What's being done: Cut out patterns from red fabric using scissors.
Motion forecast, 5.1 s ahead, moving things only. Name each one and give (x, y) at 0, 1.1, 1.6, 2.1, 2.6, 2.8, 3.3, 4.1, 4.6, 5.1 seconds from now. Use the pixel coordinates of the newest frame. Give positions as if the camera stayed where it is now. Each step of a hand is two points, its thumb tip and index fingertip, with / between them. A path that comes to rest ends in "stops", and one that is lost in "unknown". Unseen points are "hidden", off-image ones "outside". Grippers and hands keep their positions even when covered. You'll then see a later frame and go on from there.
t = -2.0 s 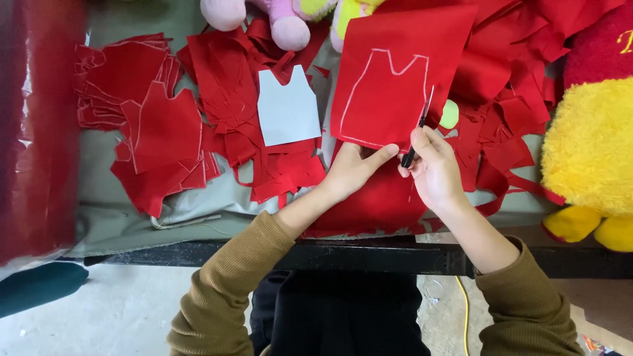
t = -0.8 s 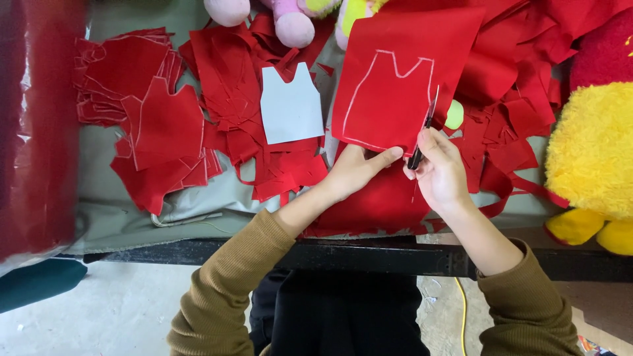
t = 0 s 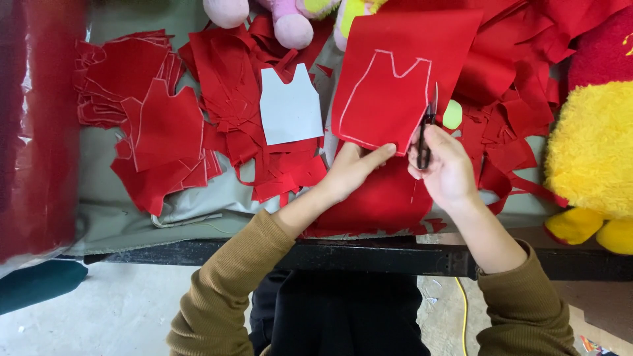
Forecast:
left hand: (393, 147)/(389, 144) (385, 142)/(382, 148) (385, 145)/(383, 147) stops

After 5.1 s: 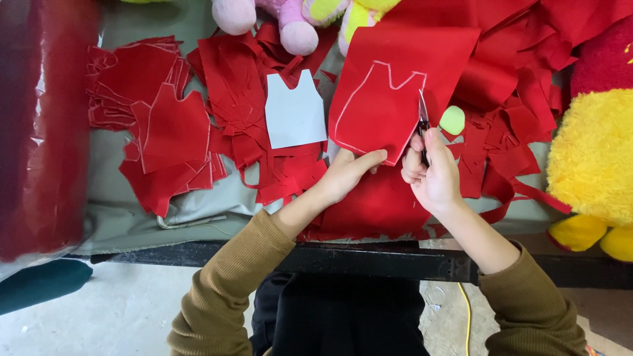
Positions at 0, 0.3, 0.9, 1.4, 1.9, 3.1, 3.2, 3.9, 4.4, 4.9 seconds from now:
small black-handled scissors: (424, 128) (424, 127) (426, 126) (429, 121) (429, 120) (433, 115) (432, 115) (432, 112) (435, 111) (440, 107)
red fabric piece with chalk vest outline: (381, 114) (381, 113) (381, 114) (386, 120) (386, 120) (390, 123) (390, 123) (390, 125) (392, 125) (394, 129)
left hand: (384, 154)/(384, 157) (385, 154)/(385, 156) (386, 156)/(386, 158) (391, 161)/(391, 158) (393, 162)/(392, 162) (401, 163)/(397, 164) (403, 159)/(398, 161) (405, 160)/(399, 159) (405, 165)/(401, 160) (409, 164)/(404, 153)
right hand: (434, 131)/(417, 149) (433, 133)/(417, 149) (433, 130)/(419, 149) (436, 128)/(420, 148) (437, 133)/(424, 151) (435, 124)/(414, 131) (434, 126)/(412, 130) (438, 111)/(413, 120) (440, 114)/(417, 110) (445, 112)/(424, 106)

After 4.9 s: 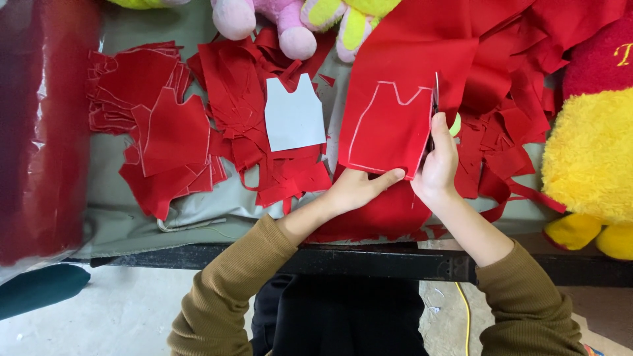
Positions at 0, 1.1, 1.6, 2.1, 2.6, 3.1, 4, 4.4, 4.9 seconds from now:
small black-handled scissors: (436, 108) (436, 105) (435, 121) (409, 132) (419, 130) (401, 129) (397, 123) stops
red fabric piece with chalk vest outline: (392, 131) (391, 128) (366, 120) (354, 127) (349, 127) stops
left hand: (407, 165)/(402, 154) (400, 167)/(396, 160) (354, 140)/(360, 130) (346, 147)/(351, 140) (372, 141)/(377, 139) (373, 138)/(372, 127) stops
right hand: (441, 113)/(421, 108) (440, 120)/(422, 124) (449, 115)/(423, 141) (419, 134)/(411, 167) (432, 118)/(425, 150) (415, 122)/(403, 151) (407, 123)/(409, 153) (406, 119)/(408, 147) (406, 120)/(410, 147)

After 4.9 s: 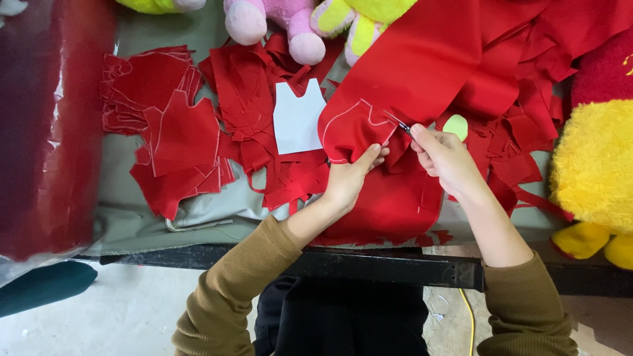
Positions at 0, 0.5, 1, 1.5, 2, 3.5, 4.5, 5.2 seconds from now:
red fabric piece with chalk vest outline: (355, 132) (356, 132) (361, 136) (365, 134) (353, 133) (364, 150) stops
left hand: (379, 145)/(380, 137) (380, 145)/(380, 137) (386, 150)/(387, 148) (387, 156)/(386, 155) (309, 87)/(322, 85) (369, 145)/(357, 140) stops
right hand: (414, 126)/(417, 152) (415, 126)/(420, 153) (424, 129)/(420, 162) (415, 118)/(416, 145) (413, 114)/(412, 141) (408, 119)/(412, 144) (409, 120)/(418, 143) (413, 121)/(423, 146)

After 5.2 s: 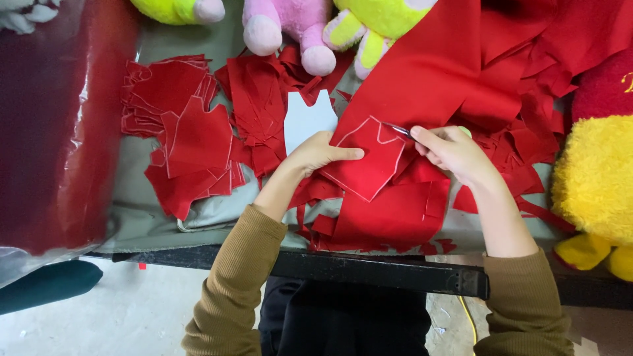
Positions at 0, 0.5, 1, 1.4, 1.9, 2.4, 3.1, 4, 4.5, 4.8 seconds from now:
small black-handled scissors: (404, 133) (390, 127) (382, 125) (381, 124) (372, 119) (372, 119) (364, 117) (376, 110) (423, 131) (424, 137)
red fabric piece with chalk vest outline: (365, 158) (363, 160) (361, 162) (360, 163) (360, 164) (360, 164) (361, 164) (360, 164) (383, 146) (392, 156)
left hand: (371, 154)/(361, 148) (372, 155)/(361, 149) (370, 157)/(360, 152) (372, 158)/(360, 150) (374, 161)/(360, 153) (374, 162)/(361, 153) (371, 163)/(358, 153) (367, 163)/(358, 153) (370, 147)/(372, 136) (354, 125)/(365, 125)
right hand: (415, 132)/(424, 156) (399, 125)/(404, 151) (391, 123)/(399, 147) (390, 124)/(400, 145) (378, 118)/(387, 142) (378, 119)/(388, 142) (371, 117)/(382, 140) (388, 109)/(393, 138) (437, 128)/(419, 149) (432, 132)/(415, 153)

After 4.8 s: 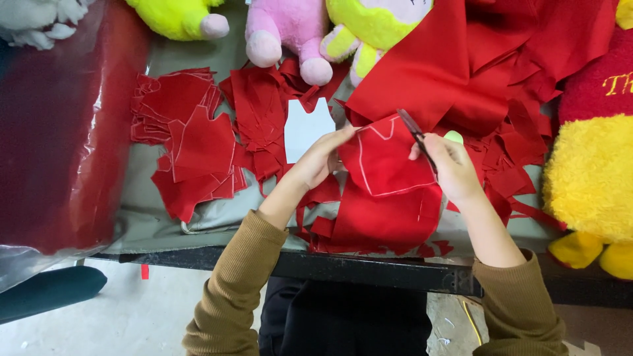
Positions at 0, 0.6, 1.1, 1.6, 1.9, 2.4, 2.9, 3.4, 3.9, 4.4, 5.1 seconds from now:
small black-handled scissors: (418, 138) (403, 150) (440, 124) (387, 167) (375, 182) (373, 182) (382, 170) stops
red fabric piece with chalk vest outline: (389, 158) (384, 178) (342, 106) (341, 117) (337, 114) (356, 118) (360, 122) stops
left hand: (351, 128)/(363, 129) (354, 141)/(368, 164) (347, 125)/(345, 126) (328, 123)/(338, 133) (337, 127)/(336, 129) (348, 132)/(373, 133) (369, 152)/(366, 152) (376, 154)/(372, 155) stops
right hand: (426, 134)/(411, 154) (408, 155)/(402, 166) (452, 126)/(422, 134) (387, 170)/(375, 177) (374, 184)/(366, 196) (370, 180)/(366, 195) (379, 168)/(371, 180) stops

